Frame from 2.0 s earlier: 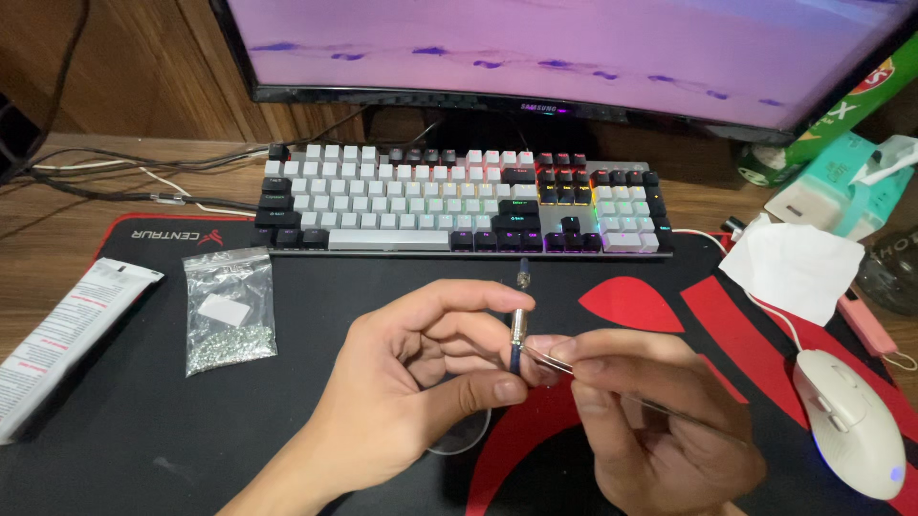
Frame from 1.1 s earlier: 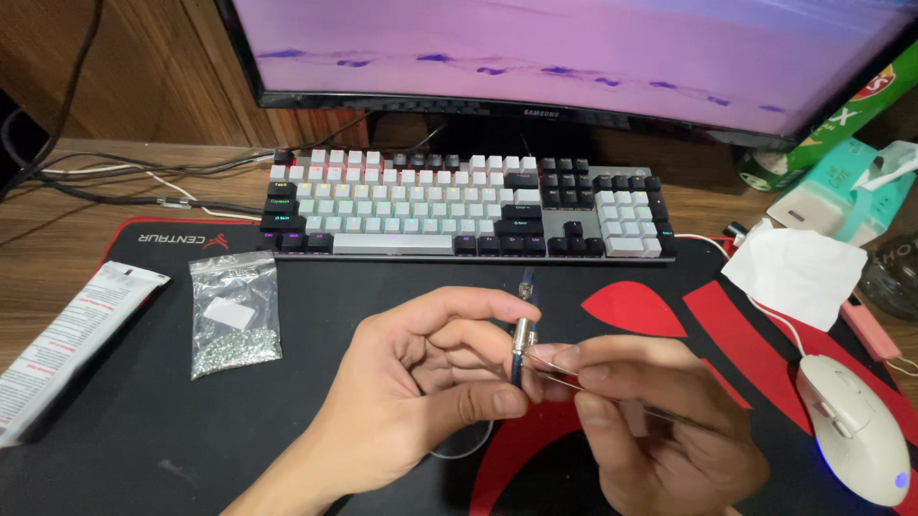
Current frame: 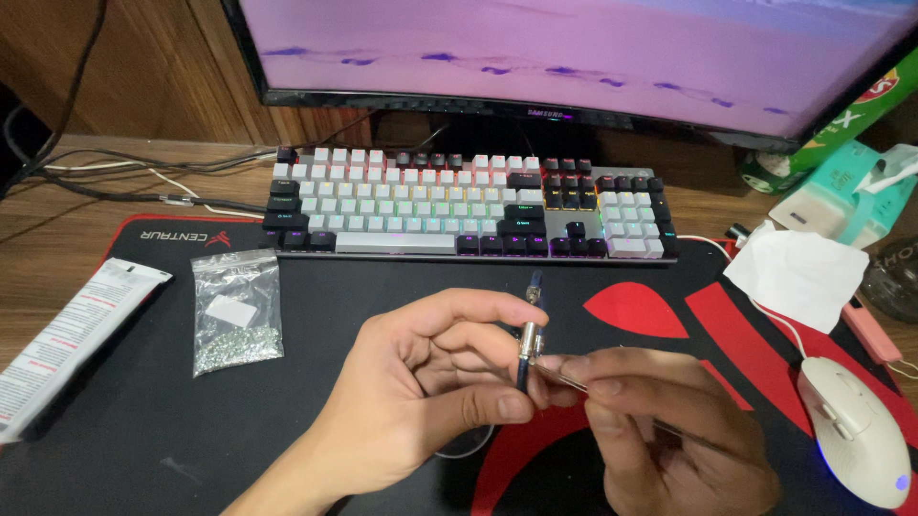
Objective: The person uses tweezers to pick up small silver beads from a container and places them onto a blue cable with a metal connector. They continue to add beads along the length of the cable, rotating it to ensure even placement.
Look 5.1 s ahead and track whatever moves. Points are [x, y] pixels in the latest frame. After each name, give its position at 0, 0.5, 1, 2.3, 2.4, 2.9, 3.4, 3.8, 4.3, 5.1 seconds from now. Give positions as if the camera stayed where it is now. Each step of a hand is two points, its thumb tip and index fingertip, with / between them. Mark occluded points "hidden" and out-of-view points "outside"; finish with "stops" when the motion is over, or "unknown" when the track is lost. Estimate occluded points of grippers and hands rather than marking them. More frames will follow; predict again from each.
metal tweezers: [631, 411] [632, 407] [634, 417] [640, 425] [654, 433] [647, 428] [647, 432] [649, 430] [648, 431] [641, 427]
right hand: [602, 390]/[596, 390] [597, 386]/[595, 384] [604, 393]/[599, 393] [608, 399]/[610, 395] [615, 403]/[615, 403] [608, 405]/[606, 399] [615, 408]/[610, 407] [608, 403]/[608, 407] [604, 402]/[608, 403] [606, 404]/[603, 399]

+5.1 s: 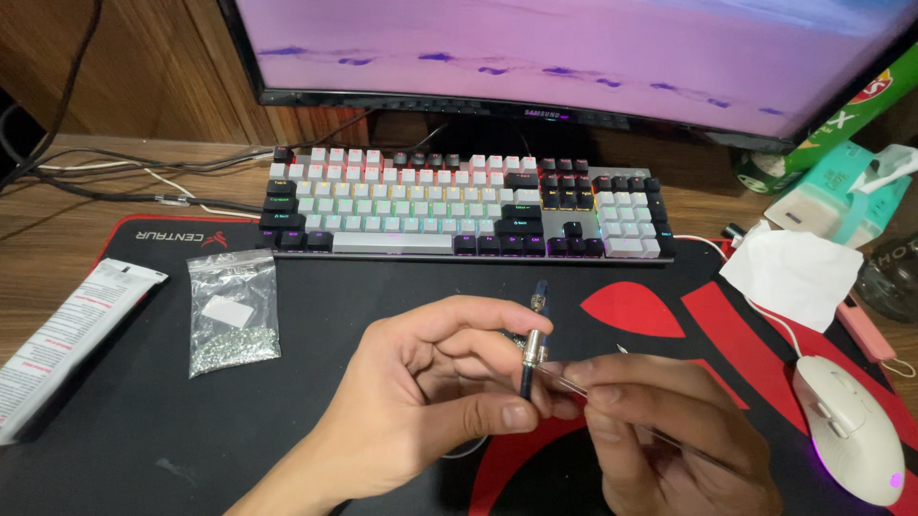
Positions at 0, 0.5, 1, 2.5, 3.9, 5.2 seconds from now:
blue cord with metal connector: [532, 353] [532, 352] [535, 342] [666, 117] [682, 92] [630, 75]
metal tweezers: [638, 426] [641, 426] [651, 439] [901, 189] [712, 297] [805, 161]
left hand: [535, 421]/[545, 332] [535, 421]/[545, 332] [523, 417]/[546, 327] [682, 223]/[673, 86] [687, 212]/[698, 78] [624, 164]/[638, 51]
right hand: [603, 403]/[600, 398] [606, 405]/[603, 397] [615, 414]/[615, 412] [812, 179]/[806, 152] [718, 289]/[627, 255] [726, 131]/[730, 126]

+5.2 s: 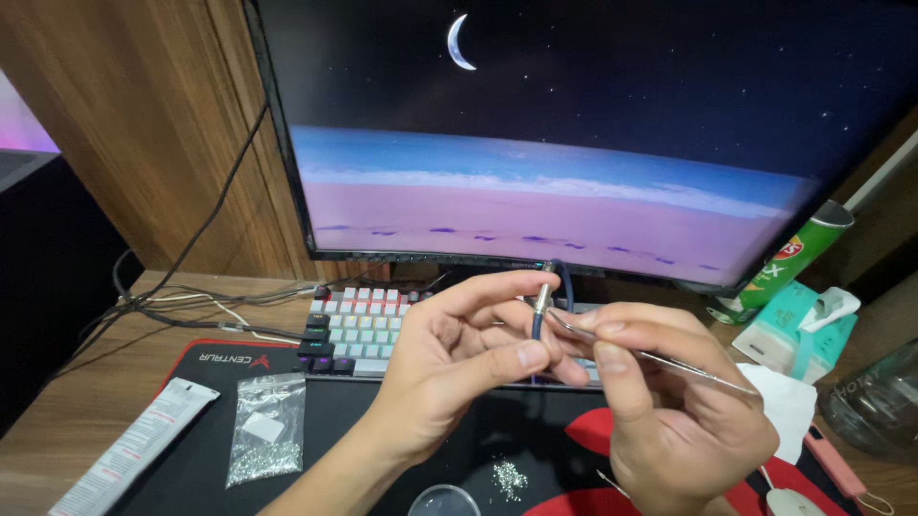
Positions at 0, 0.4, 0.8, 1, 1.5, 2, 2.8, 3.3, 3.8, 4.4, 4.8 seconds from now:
blue cord with metal connector: [548, 301] [546, 305] [542, 303] [543, 300] [545, 303] [548, 306] [551, 312] [549, 310] [553, 322] [546, 312] [502, 335]
metal tweezers: [653, 357] [645, 358] [634, 355] [634, 355] [638, 359] [639, 363] [654, 380] [648, 380] [688, 386] [713, 357] [729, 396]
left hand: [544, 357]/[555, 283] [538, 357]/[551, 282] [535, 352]/[548, 280] [537, 352]/[549, 282] [540, 355]/[549, 283] [541, 357]/[550, 287] [543, 373]/[556, 290] [544, 369]/[553, 292] [566, 384]/[564, 303] [565, 371]/[555, 294] [512, 387]/[507, 315]
right hand: [608, 334]/[610, 332] [597, 338]/[606, 331] [590, 341]/[594, 330] [587, 336]/[595, 329] [594, 342]/[598, 333] [595, 345]/[598, 338] [611, 354]/[613, 349] [603, 354]/[600, 350] [641, 360]/[642, 356] [673, 340]/[675, 332] [679, 371]/[682, 365]

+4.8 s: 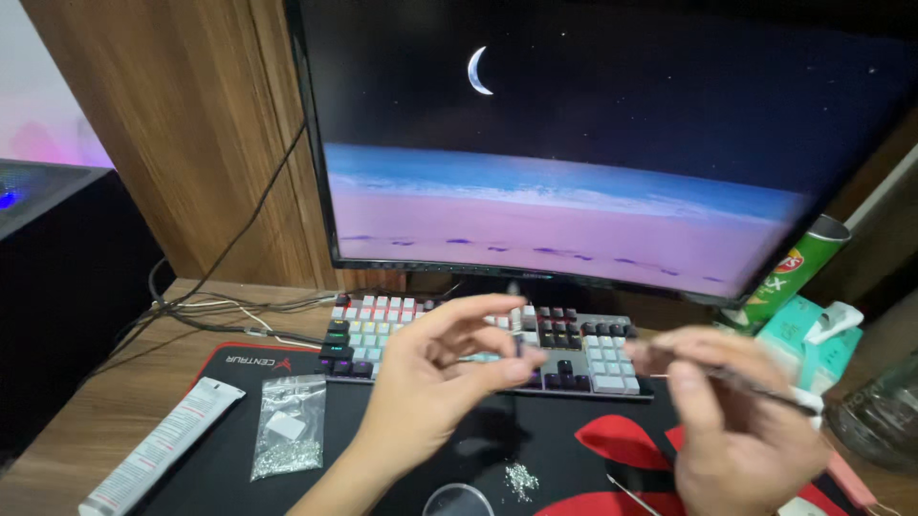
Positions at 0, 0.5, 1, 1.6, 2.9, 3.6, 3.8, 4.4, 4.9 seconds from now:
blue cord with metal connector: [516, 322] [470, 382] [472, 386] [465, 376] [470, 381] [472, 382] stops
metal tweezers: [724, 377] [593, 467] [576, 469] [581, 490] stops
left hand: [526, 368]/[521, 305] [449, 416]/[453, 359] [439, 415]/[450, 358] [439, 405]/[445, 350] [442, 408]/[452, 354] [444, 410]/[452, 357] stops
right hand: [679, 356]/[681, 350] [568, 460]/[561, 455] [553, 466]/[550, 466] [561, 490]/[563, 492] stops

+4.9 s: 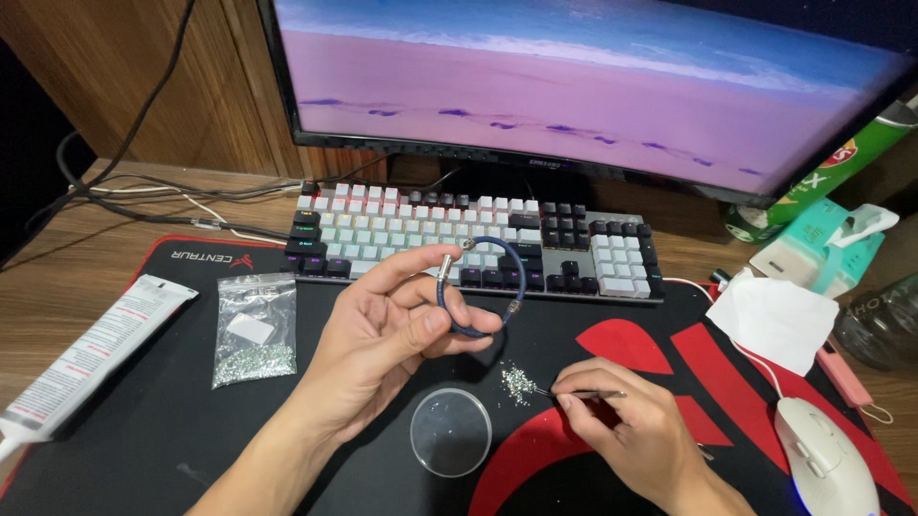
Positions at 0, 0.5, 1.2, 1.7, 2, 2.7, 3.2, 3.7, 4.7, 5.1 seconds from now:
blue cord with metal connector: [482, 285] [474, 281] [473, 283] [473, 283] [487, 297] [503, 317] [506, 314] [508, 305] [498, 321] [501, 322]
metal tweezers: [582, 394] [596, 383] [597, 397] [587, 403] [600, 393] [591, 378] [602, 379] [604, 374] [584, 379] [583, 376]
left hand: [446, 318]/[457, 254] [438, 315]/[451, 250] [436, 318]/[449, 249] [437, 315]/[450, 247] [478, 334]/[463, 239] [517, 393]/[521, 390] [514, 390]/[529, 382] [505, 382]/[515, 379] [481, 363]/[482, 351] [483, 360]/[488, 350]
right hand: [562, 395]/[560, 395] [576, 389]/[578, 391] [577, 401]/[573, 400] [573, 411]/[569, 405] [589, 403]/[580, 394] [575, 390]/[560, 383] [581, 388]/[569, 380] [578, 382]/[566, 376] [562, 386]/[558, 384] [562, 385]/[556, 380]

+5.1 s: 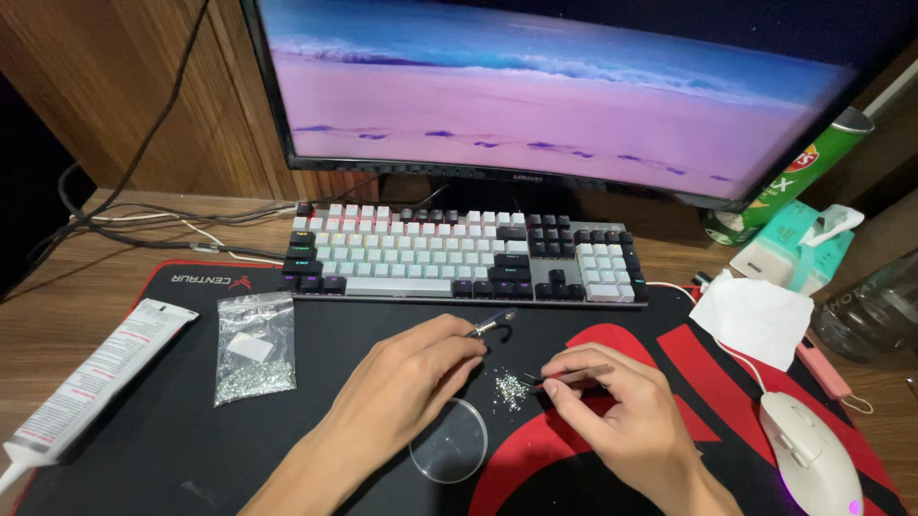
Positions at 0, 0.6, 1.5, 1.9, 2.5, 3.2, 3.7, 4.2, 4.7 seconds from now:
blue cord with metal connector: [491, 327] [483, 296] [483, 301] [480, 300] [430, 268] [453, 272] stops
metal tweezers: [571, 376] [580, 395] [566, 399] [568, 399] [486, 399] [471, 408] [469, 408] [471, 405] [555, 363]
left hand: [476, 363]/[480, 355] [458, 326]/[485, 331] [464, 328]/[459, 327] [464, 327]/[457, 325] [418, 285]/[412, 259] [427, 291]/[437, 279] [429, 293]/[440, 279] stops
right hand: [551, 385]/[546, 381] [561, 399]/[558, 402] [550, 402]/[548, 403] [551, 403]/[547, 401] [463, 404]/[460, 406] [452, 410]/[454, 411] [452, 411]/[452, 411] [455, 409]/[455, 410] [535, 368]/[530, 373]

